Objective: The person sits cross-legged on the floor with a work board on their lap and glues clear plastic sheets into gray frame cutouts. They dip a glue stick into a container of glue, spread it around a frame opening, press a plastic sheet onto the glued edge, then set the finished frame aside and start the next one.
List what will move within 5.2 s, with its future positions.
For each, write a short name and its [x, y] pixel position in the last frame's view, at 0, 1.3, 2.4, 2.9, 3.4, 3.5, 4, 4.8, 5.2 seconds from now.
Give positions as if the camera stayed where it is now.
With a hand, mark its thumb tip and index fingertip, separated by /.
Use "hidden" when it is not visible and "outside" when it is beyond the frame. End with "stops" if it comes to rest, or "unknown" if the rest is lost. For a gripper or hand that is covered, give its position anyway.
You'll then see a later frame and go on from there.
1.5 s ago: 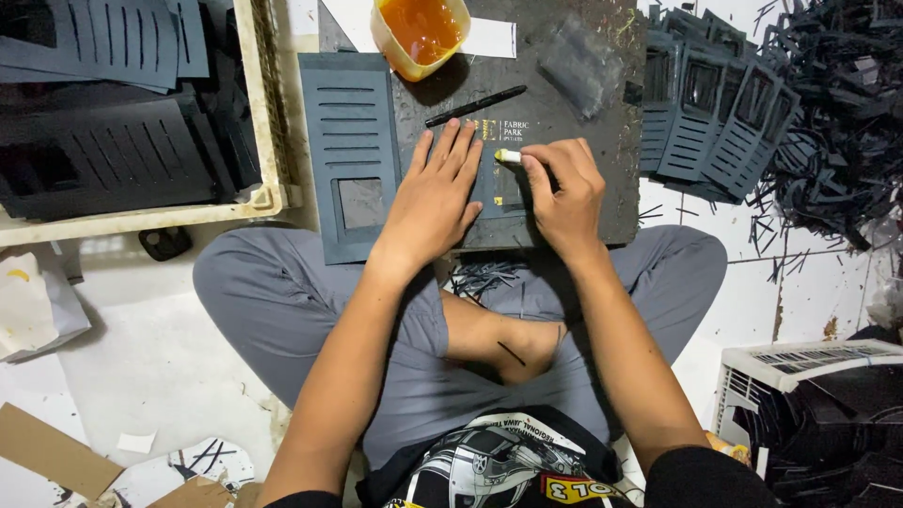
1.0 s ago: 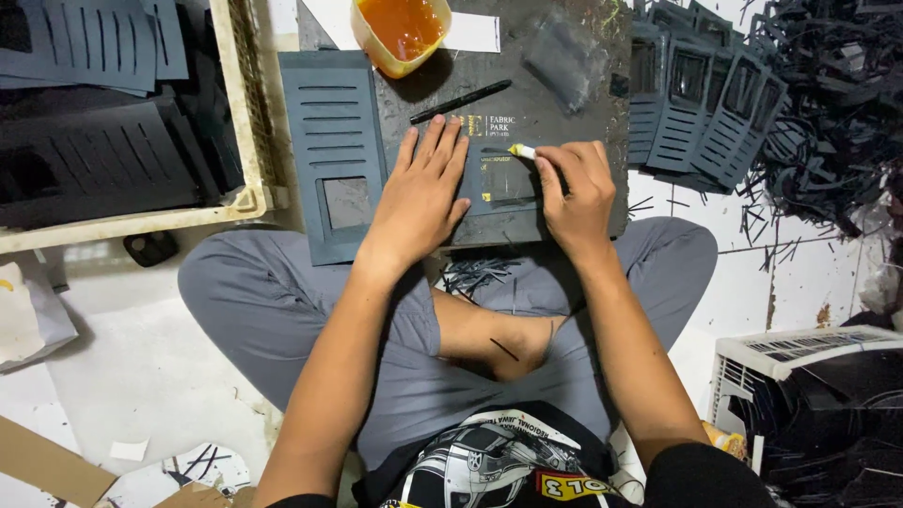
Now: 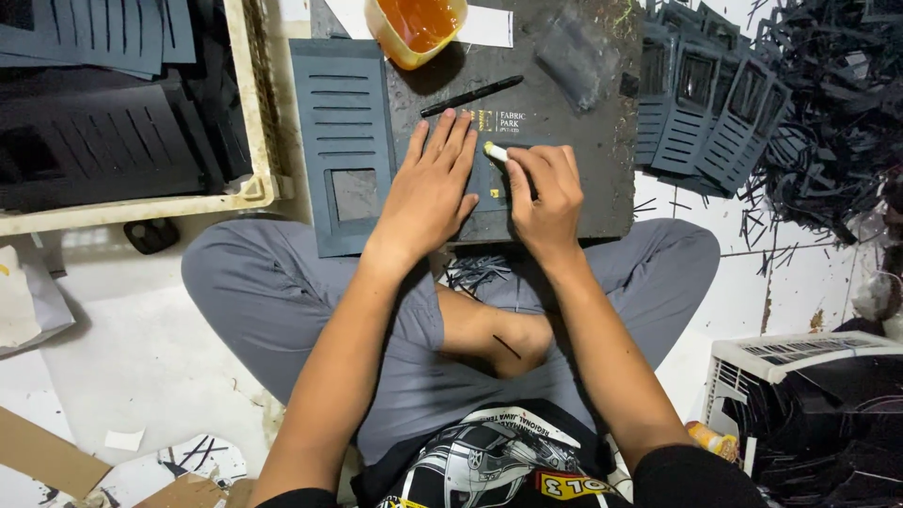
white glue stick with yellow tip: [501, 154] [501, 180] [545, 184] [539, 149] [544, 147] [520, 153] [571, 154] [576, 194] [583, 203]
right hand: [507, 159]/[505, 153] [506, 182]/[504, 178] [556, 184]/[562, 172] [550, 152]/[550, 153] [556, 157]/[559, 147] [533, 161]/[534, 156] [582, 157]/[582, 156] [589, 194]/[588, 192] [600, 207]/[599, 198]

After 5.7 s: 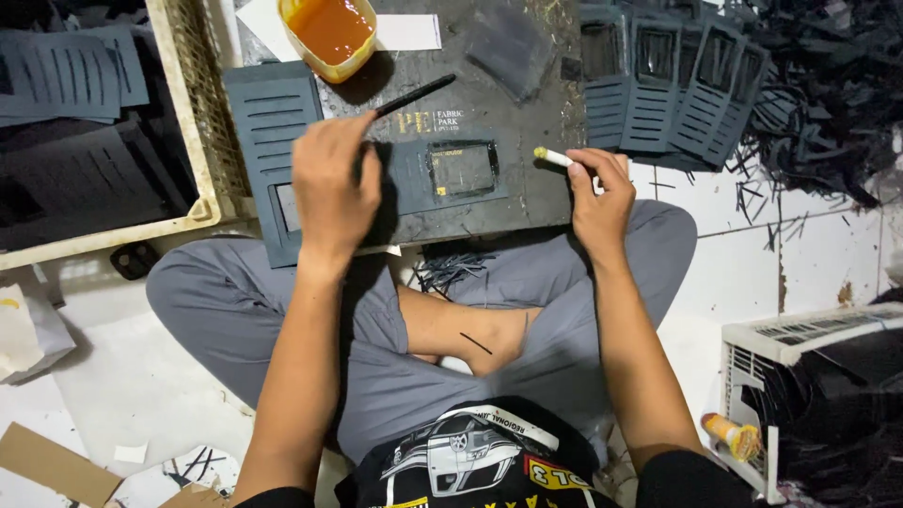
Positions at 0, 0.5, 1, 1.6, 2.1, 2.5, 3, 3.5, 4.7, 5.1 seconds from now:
clear plastic sheet: hidden hidden [512, 48] [510, 115] [439, 211] [468, 234] [469, 247] [471, 232] [473, 204] [464, 173]
left hand: [373, 150]/[379, 110] [340, 155]/[284, 114] [345, 140]/[306, 107] [406, 161]/[406, 137] [473, 220]/[450, 158] [494, 249]/[490, 192] [495, 260]/[500, 209] [488, 244]/[487, 232] [441, 191]/[434, 164] [434, 202]/[437, 209]
right hand: [572, 162]/[566, 155] [589, 158]/[598, 139] [515, 101]/[522, 66] [536, 100]/[530, 96] [474, 243]/[469, 226] [507, 225]/[497, 220] [508, 236]/[498, 246] [511, 223]/[503, 237] [508, 185]/[498, 194] [499, 181]/[500, 198]

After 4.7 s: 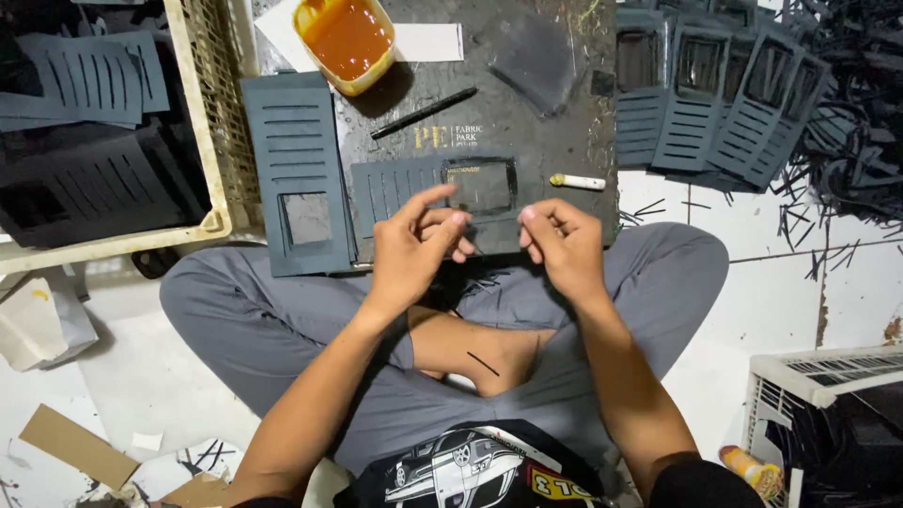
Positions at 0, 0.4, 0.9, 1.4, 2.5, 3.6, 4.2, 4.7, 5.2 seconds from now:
clear plastic sheet: [492, 231] [485, 199] [483, 192] stops
left hand: [458, 221]/[453, 191] [452, 228]/[455, 235] [453, 224]/[449, 239] [454, 223]/[448, 242] [411, 183]/[419, 191] [442, 164]/[422, 166] [440, 162]/[424, 152] [438, 155]/[424, 139] [507, 155]/[486, 130]
right hand: [531, 213]/[520, 222] [521, 211]/[522, 228] [515, 206]/[530, 230] [513, 208]/[532, 234] [521, 210]/[521, 212] [469, 241]/[447, 227] [496, 195]/[475, 170] [549, 193]/[531, 170] [531, 198]/[513, 174]

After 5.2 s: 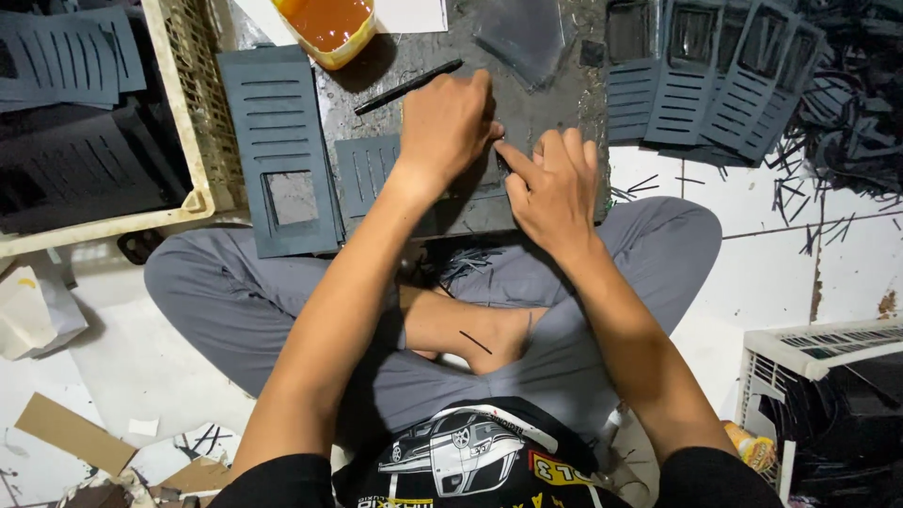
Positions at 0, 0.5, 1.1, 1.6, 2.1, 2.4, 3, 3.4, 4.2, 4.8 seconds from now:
white glue stick with yellow tip: [572, 152] [572, 152] [572, 152] [572, 152] [572, 152] [572, 152] [572, 152] [572, 152] [575, 148] [536, 152]
gray slotted frame cutout: [420, 169] [420, 169] [420, 169] [420, 169] [425, 161] [469, 173] [638, 219] [762, 71] [719, 76] [719, 76]
clear plastic sheet: [473, 164] [473, 164] [473, 164] [473, 164] [472, 155] [486, 139] [667, 181] [786, 22] [735, 40] [735, 40]
left hand: [495, 126]/[472, 100] [492, 123]/[468, 96] [439, 196]/[416, 181] [423, 184]/[407, 156] [419, 152]/[409, 123] [427, 188]/[431, 180] [463, 197]/[473, 197] [456, 184]/[463, 178] [378, 148]/[391, 171] [331, 170]/[276, 133]
right hand: [520, 168]/[500, 144] [519, 213]/[500, 184] [477, 219]/[453, 196] [532, 218]/[518, 199] [510, 237]/[503, 221] [502, 238]/[491, 223] [654, 228]/[663, 207] [816, 56]/[826, 46] [577, 157]/[582, 145] [548, 168]/[542, 158]

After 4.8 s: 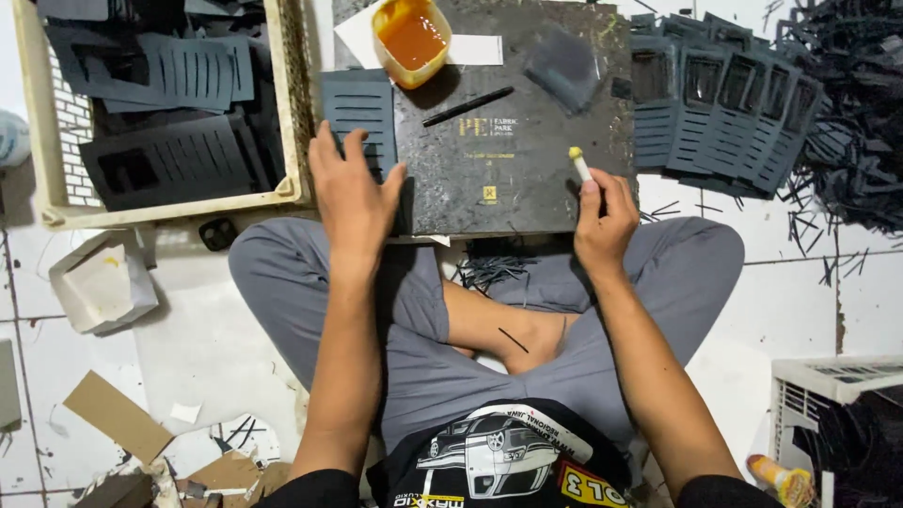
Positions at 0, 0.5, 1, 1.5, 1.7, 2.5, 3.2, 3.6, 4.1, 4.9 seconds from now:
white glue stick with yellow tip: [581, 167] [581, 168] [595, 170] [523, 239] [544, 222] [549, 168] [579, 163] [602, 151] [590, 154] [411, 26]
gray slotted frame cutout: [360, 148] [359, 145] [352, 129] [453, 157] [468, 171] [485, 179] [490, 174] [497, 170] [494, 173] [491, 175]
left hand: [401, 173]/[363, 136] [385, 174]/[350, 134] [370, 148]/[331, 104] [488, 174]/[401, 128] [471, 167]/[394, 137] [473, 200]/[467, 179] [507, 195]/[504, 150] [515, 191]/[498, 148] [508, 199]/[496, 147] [491, 189]/[479, 150]
right hand: [591, 181]/[585, 174] [592, 184]/[583, 178] [605, 184]/[594, 178] [539, 239]/[518, 241] [556, 224]/[531, 229] [562, 179]/[546, 180] [592, 174]/[576, 168] [615, 167]/[614, 154] [615, 170]/[606, 160] [425, 32]/[417, 12]

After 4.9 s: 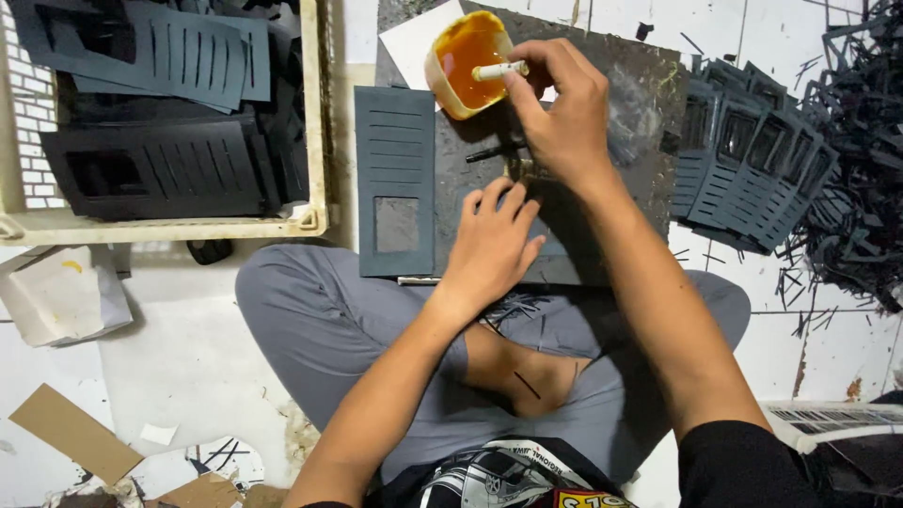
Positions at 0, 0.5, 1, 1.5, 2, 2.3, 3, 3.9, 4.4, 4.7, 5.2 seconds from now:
white glue stick with yellow tip: [499, 69] [511, 58] [530, 99] [622, 154] [672, 209] [591, 206] [581, 204] [623, 208] [625, 212] [621, 220] [632, 236]
right hand: [512, 78]/[512, 59] [523, 49]/[521, 43] [544, 96]/[548, 84] [651, 153]/[629, 146] [705, 214]/[694, 201] [603, 215]/[607, 201] [592, 210]/[591, 204] [635, 220]/[632, 213] [634, 220]/[633, 212] [632, 228]/[629, 220] [644, 237]/[641, 234]

